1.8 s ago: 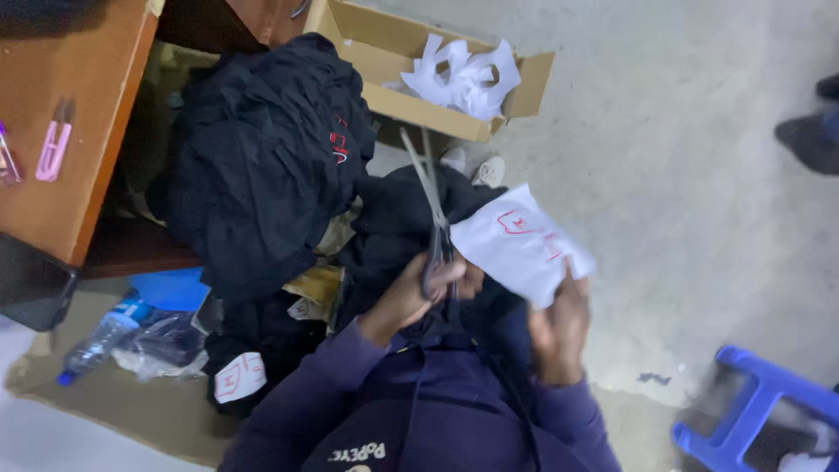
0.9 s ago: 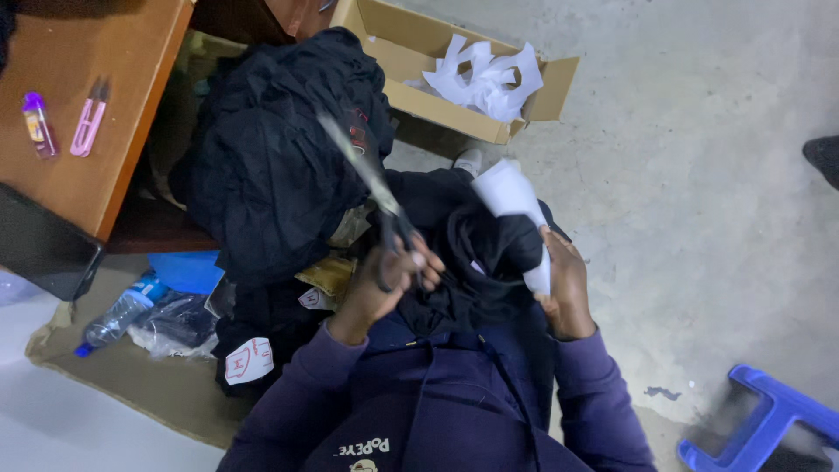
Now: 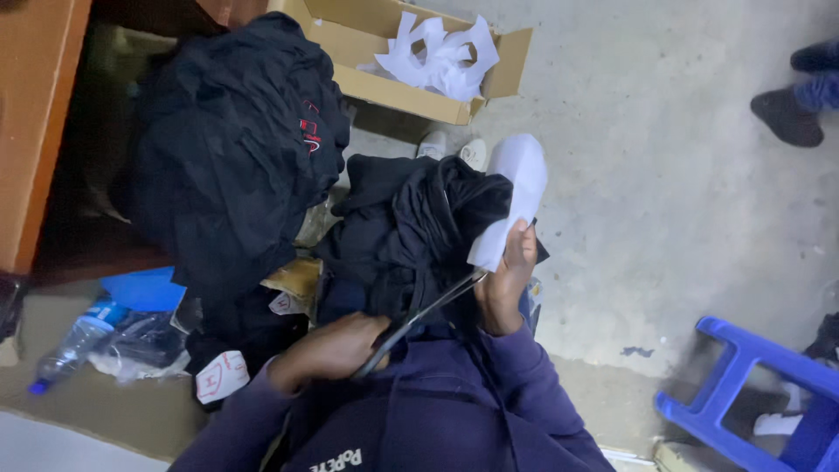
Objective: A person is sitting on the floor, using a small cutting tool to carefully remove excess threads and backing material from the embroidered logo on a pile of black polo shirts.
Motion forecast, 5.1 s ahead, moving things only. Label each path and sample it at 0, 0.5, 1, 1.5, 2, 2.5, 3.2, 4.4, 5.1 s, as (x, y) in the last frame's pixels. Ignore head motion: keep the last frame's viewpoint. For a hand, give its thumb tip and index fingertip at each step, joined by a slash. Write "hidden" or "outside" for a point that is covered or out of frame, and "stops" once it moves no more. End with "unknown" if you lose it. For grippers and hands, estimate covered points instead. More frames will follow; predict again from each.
large scissors with dark handles: (414, 319) (435, 300) (438, 285) (439, 262) (410, 286) (405, 309) (415, 304) (397, 313) (425, 319)
black embroidered polo shirt: (433, 220) (419, 218) (410, 218) (400, 217) (415, 217) (421, 221) (418, 220) (435, 234) (437, 240)
white embroidery backing sheet: (514, 199) (499, 199) (485, 210) (470, 228) (482, 250) (505, 250) (481, 272) (496, 290) (496, 294)
left hand: (391, 360)/(383, 357) (422, 358)/(415, 345) (436, 335)/(421, 328) (438, 312)/(426, 310) (359, 305)/(351, 296) (380, 354)/(368, 341) (391, 354)/(380, 338) (344, 334)/(351, 317) (397, 365)/(388, 352)
right hand: (527, 228)/(512, 224) (498, 242)/(482, 251) (474, 267)/(462, 269) (462, 278)/(453, 286) (501, 254)/(484, 239) (497, 265)/(492, 255) (464, 302)/(469, 282) (490, 281)/(503, 307) (486, 311)/(484, 291)

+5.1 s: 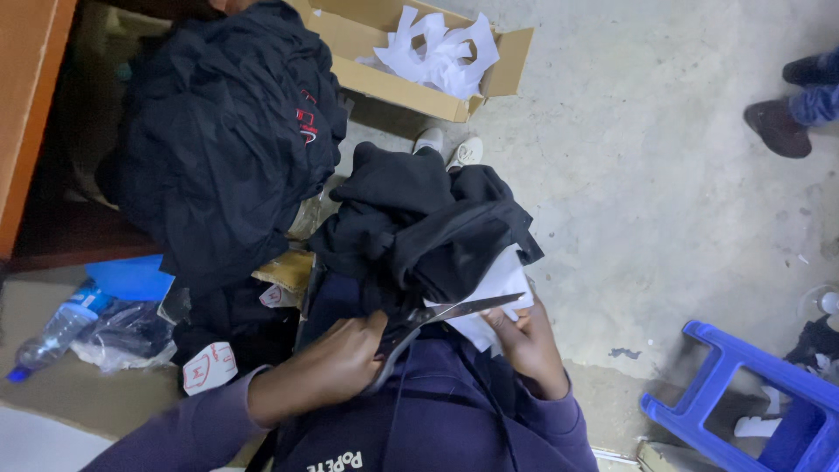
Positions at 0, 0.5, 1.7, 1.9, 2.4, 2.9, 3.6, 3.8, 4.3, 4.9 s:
large scissors with dark handles: (422, 317) (425, 307) (356, 325) (330, 231) (424, 192) (378, 344) (416, 320) (415, 315) (411, 300) (422, 261)
black embroidered polo shirt: (439, 239) (439, 237) (445, 236) (452, 246) (457, 241) (439, 240) (440, 242) (438, 239) (432, 229) (435, 228)
white embroidery backing sheet: (496, 296) (479, 309) (511, 285) (492, 300) (493, 297) (508, 280) (484, 301) (476, 304) (433, 295) (456, 270)
left hand: (392, 362)/(383, 349) (362, 322)/(368, 311) (327, 369)/(314, 359) (344, 312)/(334, 309) (436, 251)/(418, 235) (343, 387)/(339, 372) (383, 364)/(372, 360) (373, 359)/(371, 348) (371, 356)/(362, 351) (406, 314)/(392, 315)
right hand: (485, 312)/(483, 292) (522, 280)/(478, 260) (516, 277)/(512, 272) (483, 296)/(488, 284) (465, 307)/(469, 292) (494, 286)/(497, 279) (466, 322)/(471, 303) (457, 324)/(466, 319) (438, 318)/(427, 311) (448, 279)/(446, 281)

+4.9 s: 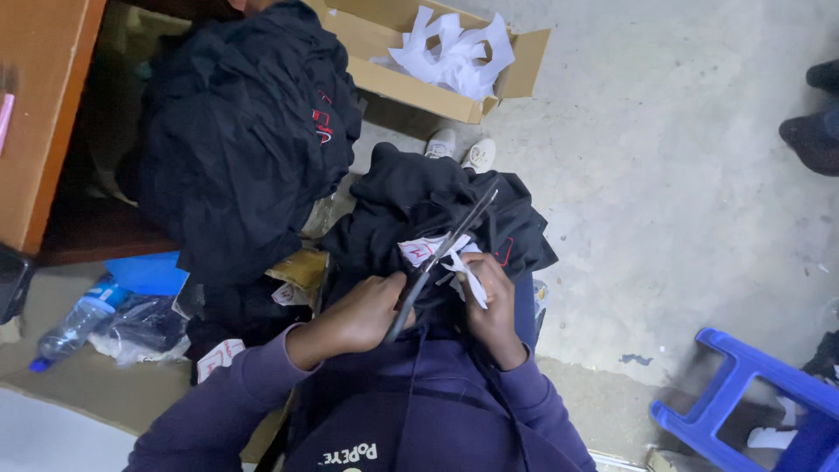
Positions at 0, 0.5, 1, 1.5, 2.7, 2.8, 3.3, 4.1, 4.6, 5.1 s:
large scissors with dark handles: (433, 262) (426, 272) (464, 182) outside (332, 224) (364, 230) (399, 242) (456, 212) (396, 172) (400, 211)
black embroidered polo shirt: (446, 229) (440, 231) (443, 244) (247, 340) (230, 341) stops
black embroidered polo shirt: hidden hidden hidden (436, 248) (436, 248) (436, 248) (516, 201) (492, 204) (492, 210) (477, 220)
white embroidery backing sheet: (467, 271) (480, 291) (508, 281) (516, 245) hidden hidden hidden hidden hidden hidden
white embroidery backing sheet: hidden hidden hidden hidden hidden hidden hidden hidden (470, 261) (489, 283)
left hand: (416, 315)/(403, 316) (411, 332)/(408, 334) (449, 226)/(435, 204) (70, 445)/(54, 441) (348, 272)/(348, 280) (377, 281)/(374, 292) (422, 303)/(415, 285) (480, 276)/(462, 234) (447, 259)/(442, 244) (429, 292)/(432, 264)
right hand: (458, 281)/(457, 282) (483, 307)/(481, 301) (504, 286)/(502, 276) (515, 253)/(517, 231) (474, 170)/(460, 159) (479, 200)/(490, 200) (566, 232)/(557, 233) (530, 232)/(546, 207) (534, 237)/(533, 236) (441, 252)/(448, 250)

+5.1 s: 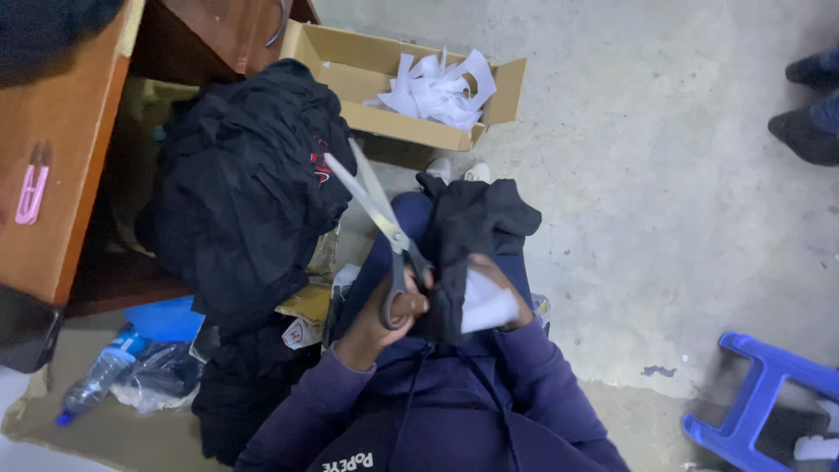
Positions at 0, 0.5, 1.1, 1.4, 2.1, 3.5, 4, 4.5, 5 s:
large scissors with dark handles: (397, 239) (364, 220) (421, 238) (402, 213) (370, 220) (411, 321) (431, 306) (440, 302) (435, 274)
black embroidered polo shirt: (472, 243) (473, 238) (479, 276) (486, 208) (478, 237) (465, 223) (463, 224) (462, 225) (475, 226)
white embroidery backing sheet: (485, 302) (453, 254) (495, 246) (489, 256) (472, 244) (484, 231) (483, 225) (479, 238) (468, 244)
left hand: (430, 315)/(431, 287) (409, 245)/(405, 246) (452, 276)/(442, 261) (442, 264)/(436, 260) (411, 266)/(402, 263) (395, 385)/(378, 393) (417, 362)/(411, 362) (439, 342)/(425, 341) (445, 325)/(435, 331)
right hand: (437, 274)/(443, 272) (446, 311)/(452, 265) (524, 251)/(517, 252) (487, 292)/(500, 274) (477, 254)/(478, 264) (508, 217)/(495, 232) (485, 244)/(478, 240) (481, 262)/(473, 261) (458, 281)/(457, 277)

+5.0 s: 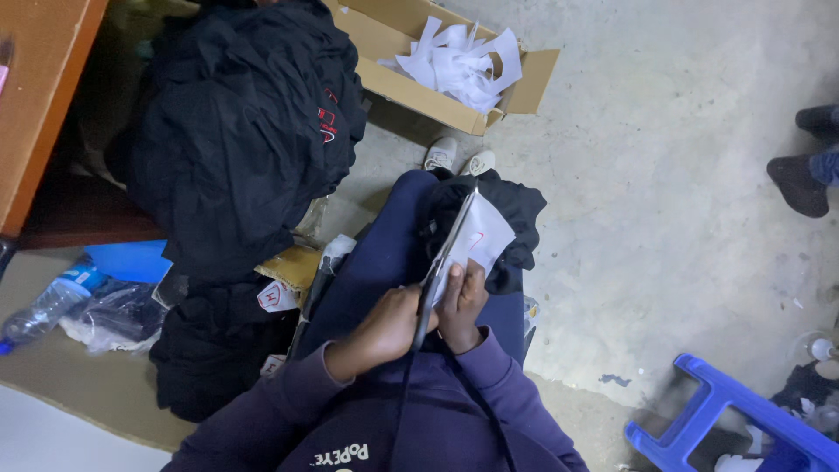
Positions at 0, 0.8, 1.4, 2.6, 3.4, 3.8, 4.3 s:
large scissors with dark handles: (438, 265) (405, 286) (406, 296) (423, 286) (426, 300) (440, 296) (428, 292)
white embroidery backing sheet: (477, 239) (485, 267) (522, 269) (507, 287) (500, 291) (501, 295) (512, 290)
left hand: (441, 320)/(428, 323) (356, 302)/(356, 288) (376, 330)/(372, 317) (383, 315)/(380, 306) (397, 340)/(390, 328) (416, 338)/(404, 326) (383, 319)/(383, 304)
right hand: (460, 276)/(459, 270) (466, 272)/(470, 274) (499, 282)/(513, 311) (506, 285)/(494, 290) (494, 287)/(498, 291) (484, 298)/(489, 305) (516, 292)/(508, 275)

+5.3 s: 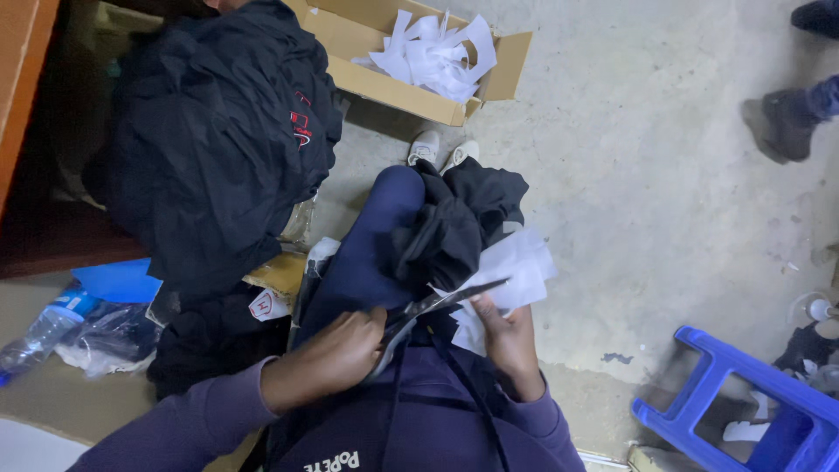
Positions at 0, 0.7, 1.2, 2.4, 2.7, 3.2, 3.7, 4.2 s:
large scissors with dark handles: (416, 309) (417, 296) (396, 322) (415, 279) (446, 210) (148, 274) (153, 298) (302, 246)
black embroidered polo shirt: (456, 223) (453, 223) (452, 234) (445, 224) (458, 214) (298, 262) (177, 379) (175, 326)
white embroidery backing sheet: (505, 281) (499, 295) (514, 295) (427, 318) (452, 285) (431, 244) (254, 323) (427, 62)
left hand: (388, 354)/(381, 344) (366, 321)/(368, 312) (361, 361)/(359, 346) (397, 340)/(384, 331) (427, 246)/(422, 221) (198, 348)/(198, 316) (157, 368)/(130, 362) (305, 291)/(298, 265)
right hand: (476, 298)/(478, 282) (533, 283)/(493, 274) (520, 291)/(513, 261) (433, 324)/(448, 274) (455, 285)/(467, 249) (423, 246)/(430, 221) (258, 317)/(231, 309) (427, 37)/(424, 32)

